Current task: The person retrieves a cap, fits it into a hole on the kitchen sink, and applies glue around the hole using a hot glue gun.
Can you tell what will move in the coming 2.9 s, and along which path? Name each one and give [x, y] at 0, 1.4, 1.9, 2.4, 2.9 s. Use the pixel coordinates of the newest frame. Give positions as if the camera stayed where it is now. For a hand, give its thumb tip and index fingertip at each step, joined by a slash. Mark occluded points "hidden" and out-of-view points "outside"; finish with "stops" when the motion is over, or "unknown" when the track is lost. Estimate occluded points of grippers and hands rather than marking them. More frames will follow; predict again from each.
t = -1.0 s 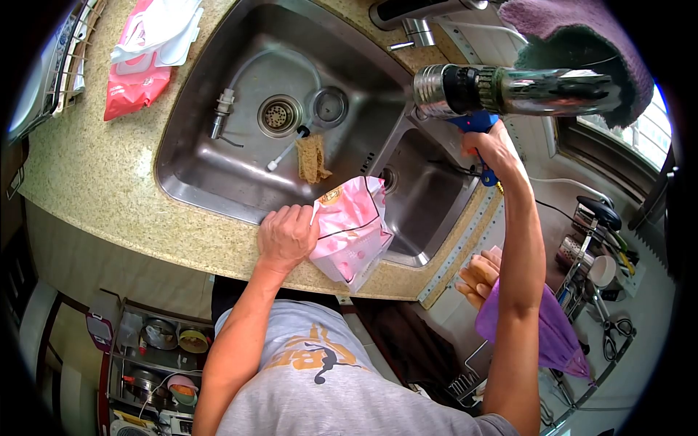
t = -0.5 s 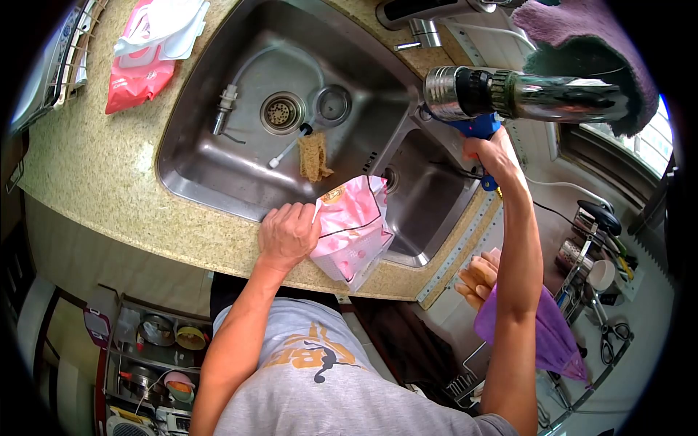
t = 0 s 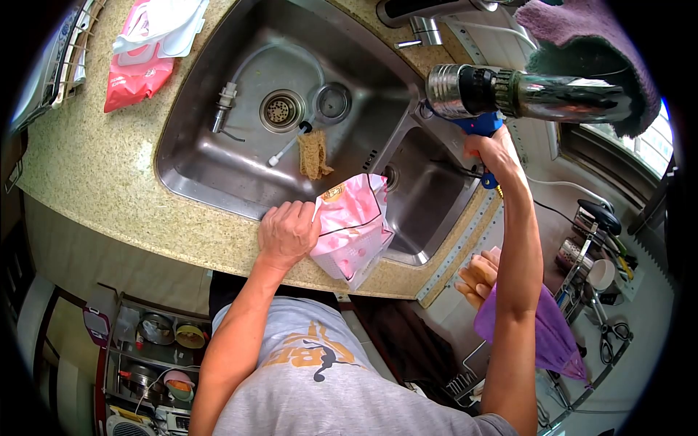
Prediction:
blue hot glue gun: [479, 125] [473, 126] [470, 128] [468, 130] [416, 143]
right hand: [469, 148]/[470, 136] [469, 149]/[475, 146] [467, 152]/[471, 142] [464, 150]/[465, 151] [421, 170]/[433, 158]

